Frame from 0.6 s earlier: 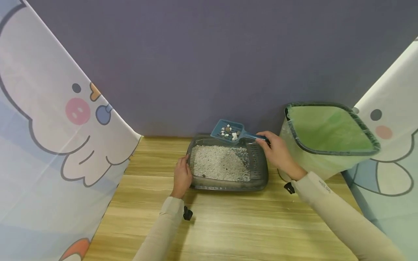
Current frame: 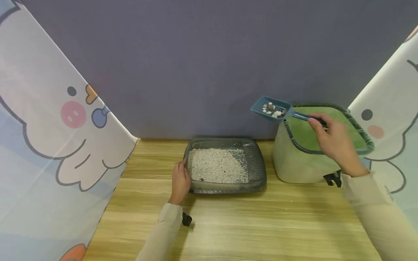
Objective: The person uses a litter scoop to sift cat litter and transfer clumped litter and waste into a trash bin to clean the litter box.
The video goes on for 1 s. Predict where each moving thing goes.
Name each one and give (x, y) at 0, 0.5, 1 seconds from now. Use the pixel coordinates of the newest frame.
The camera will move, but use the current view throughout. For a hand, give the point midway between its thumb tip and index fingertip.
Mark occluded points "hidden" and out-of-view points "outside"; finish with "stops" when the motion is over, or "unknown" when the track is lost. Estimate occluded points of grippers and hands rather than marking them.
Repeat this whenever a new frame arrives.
blue litter scoop: (280, 110) (331, 112) (333, 114)
litter clumps and waste: (273, 109) (324, 111) hidden
right hand: (314, 118) (369, 123) (370, 127)

